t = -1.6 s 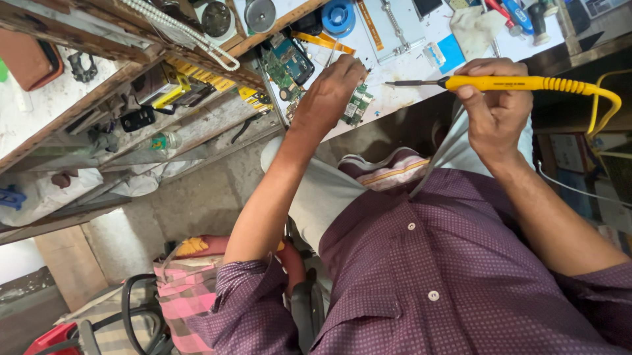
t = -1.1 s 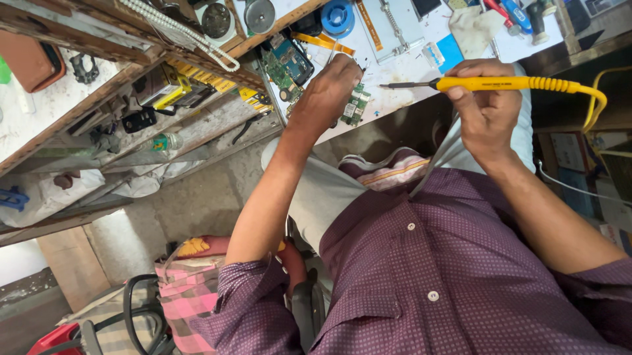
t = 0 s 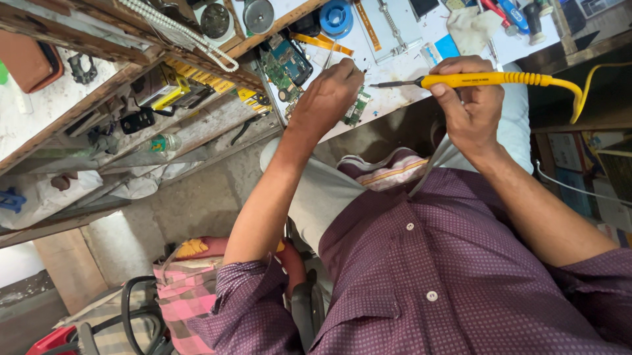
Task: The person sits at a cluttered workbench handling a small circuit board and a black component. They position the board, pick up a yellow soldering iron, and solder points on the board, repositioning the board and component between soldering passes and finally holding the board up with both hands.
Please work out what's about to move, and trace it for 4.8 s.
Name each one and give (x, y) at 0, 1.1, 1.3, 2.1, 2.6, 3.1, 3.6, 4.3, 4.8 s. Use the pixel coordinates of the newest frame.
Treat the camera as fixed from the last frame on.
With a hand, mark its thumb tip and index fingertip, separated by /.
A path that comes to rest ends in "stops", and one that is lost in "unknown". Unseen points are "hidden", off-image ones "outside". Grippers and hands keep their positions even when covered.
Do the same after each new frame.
yellow soldering iron: (464, 80) (456, 84) (470, 97) (386, 84) (388, 82) (414, 71) (426, 64) (468, 89) (479, 73)
small green circuit board: (357, 106) (356, 109) (352, 108) (360, 104) (361, 103) (376, 90) (382, 89) (388, 90) (388, 90)
right hand: (434, 86)/(446, 72) (426, 88)/(438, 76) (439, 92)/(452, 83) (352, 127)/(372, 100) (360, 126)/(375, 100) (388, 105)/(399, 83) (399, 98)/(412, 75) (447, 92)/(456, 72) (460, 73)/(460, 63)

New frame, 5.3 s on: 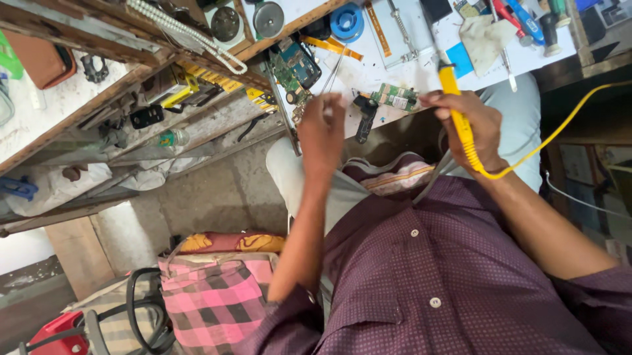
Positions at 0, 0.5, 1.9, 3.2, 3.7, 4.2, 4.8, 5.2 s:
yellow soldering iron: (454, 101) (416, 94) (421, 90) (421, 89) (437, 94) (447, 90) (437, 92) (442, 92)
metal tweezers: (331, 77) (331, 77) (331, 77) (331, 77) (331, 77) (320, 71) (304, 95) (321, 102)
black oblong plastic piece: (364, 124) (341, 118) hidden hidden (333, 122) stops
left hand: (343, 100)/(337, 93) (339, 129)/(336, 126) (376, 110)/(358, 91) (383, 96)/(370, 72) (329, 66)/(325, 59) (312, 75)/(304, 69) (300, 95)/(284, 83) (325, 106)/(317, 100)
right hand: (433, 106)/(434, 99) (405, 112)/(402, 104) (411, 113)/(411, 99) (410, 113)/(412, 98) (425, 111)/(427, 104) (429, 107)/(435, 98) (423, 106)/(424, 99) (425, 103)/(427, 96)

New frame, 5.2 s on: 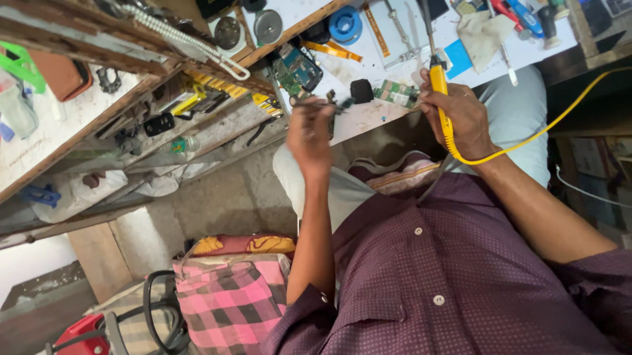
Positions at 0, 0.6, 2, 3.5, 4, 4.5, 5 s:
yellow soldering iron: (439, 89) (441, 89) (434, 88) (414, 96) (415, 96) (416, 96) (436, 82)
black square component: (361, 91) (361, 91) (361, 91) (364, 103) (361, 105) (364, 103) (370, 94)
metal tweezers: (318, 104) (342, 56) (315, 77) (353, 110) (331, 120) (339, 95) (356, 98)
left hand: (326, 108)/(318, 102) (351, 57)/(338, 44) (311, 77)/(303, 67) (372, 112)/(351, 101) (354, 115)/(331, 112) (356, 97)/(350, 95) (366, 102)/(354, 85)
right hand: (424, 101)/(425, 93) (425, 103)/(429, 93) (420, 107)/(423, 97) (400, 123)/(403, 104) (400, 124)/(402, 103) (401, 124)/(404, 104) (409, 113)/(421, 90)

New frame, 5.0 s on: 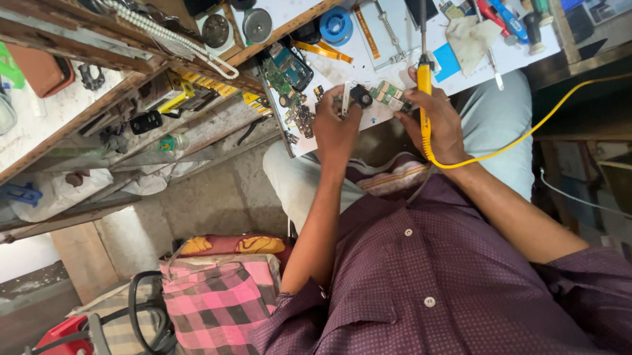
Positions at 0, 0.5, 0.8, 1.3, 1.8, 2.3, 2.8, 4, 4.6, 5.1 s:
yellow soldering iron: (425, 85) (424, 84) (427, 83) (424, 78) (459, 73) (486, 72) (485, 71) (438, 94) (442, 114) (500, 89)
small green circuit board: (390, 96) (391, 96) (392, 95) (393, 96) (409, 98) (425, 100) (430, 97) (400, 97) stops
black square component: (360, 96) (359, 95) (360, 93) (363, 95) (376, 82) (396, 86) (383, 90) (359, 100) stops
metal tweezers: (346, 99) (358, 86) (351, 90) (353, 98) (359, 92) (375, 87) (360, 82) (334, 93) (376, 187) (324, 105)
left hand: (356, 103)/(345, 86) (373, 100)/(361, 76) (367, 98)/(339, 66) (368, 103)/(357, 99) (369, 93)/(365, 86) (386, 90)/(384, 79) (374, 93)/(372, 67) (338, 100)/(338, 87) (379, 189)/(384, 183) (335, 102)/(325, 98)
right hand: (398, 114)/(410, 93) (397, 115)/(410, 91) (398, 116)/(412, 89) (396, 112)/(412, 87) (417, 108)/(444, 73) (437, 107)/(467, 67) (436, 103)/(468, 64) (422, 107)/(422, 104) (430, 117)/(430, 106) (493, 97)/(504, 75)

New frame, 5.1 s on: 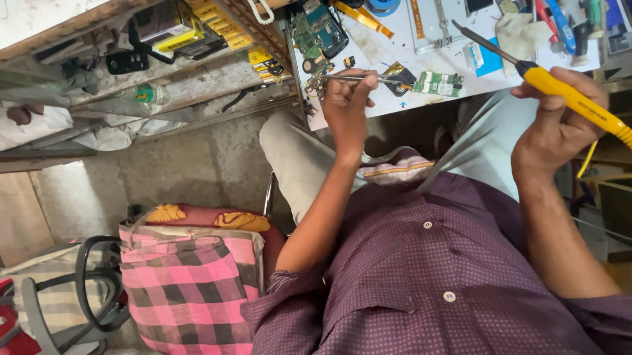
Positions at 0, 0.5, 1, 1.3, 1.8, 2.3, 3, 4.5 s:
yellow soldering iron: (557, 91) (552, 96) (546, 98) (534, 98) (526, 103) (528, 100) (516, 100) (509, 98)
metal tweezers: (357, 78) (360, 76) (375, 77) stops
left hand: (371, 76)/(359, 70) (375, 73)/(368, 74) (389, 77)/(384, 76) (391, 76)/(383, 74) (384, 73)/(377, 72) (390, 76)/(385, 74) stops
right hand: (552, 97)/(560, 78) (544, 102)/(552, 85) (535, 102)/(535, 89) (521, 96)/(521, 87) (506, 96)/(511, 92) (511, 96)/(511, 92) (496, 98)/(495, 92) (486, 90)/(485, 90)

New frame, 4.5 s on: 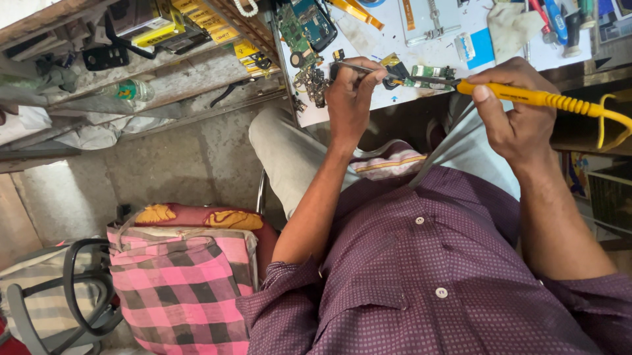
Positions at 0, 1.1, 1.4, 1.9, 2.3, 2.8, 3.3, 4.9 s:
yellow soldering iron: (502, 92) (512, 87) (512, 87) (513, 89) (516, 88) (590, 100) outside hidden
metal tweezers: (367, 70) (367, 70) (367, 70) (367, 70) (363, 67) (350, 53) (350, 46) (354, 42)
left hand: (381, 71)/(377, 70) (381, 72)/(377, 69) (381, 71)/(377, 68) (381, 71)/(376, 67) (377, 70)/(371, 65) (356, 59)/(353, 47) (357, 56)/(346, 54) (358, 60)/(348, 60)
right hand: (479, 84)/(477, 84) (493, 81)/(491, 78) (493, 83)/(491, 80) (491, 81)/(491, 80) (498, 81)/(496, 80) (582, 100)/(588, 81) outside unknown

